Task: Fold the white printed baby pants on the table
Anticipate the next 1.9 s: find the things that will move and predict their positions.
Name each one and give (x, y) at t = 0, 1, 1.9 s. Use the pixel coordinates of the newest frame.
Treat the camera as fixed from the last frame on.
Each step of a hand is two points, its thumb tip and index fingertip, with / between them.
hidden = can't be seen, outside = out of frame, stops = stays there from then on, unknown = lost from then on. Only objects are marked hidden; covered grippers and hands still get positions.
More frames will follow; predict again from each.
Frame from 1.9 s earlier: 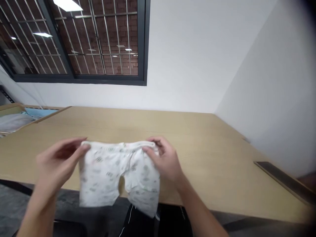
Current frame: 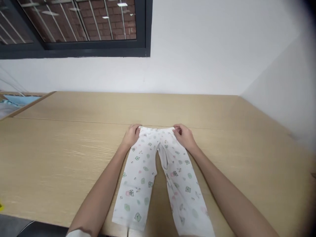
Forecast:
left hand: (139, 128)/(142, 126) (139, 134)/(142, 131) (205, 217)/(194, 211)

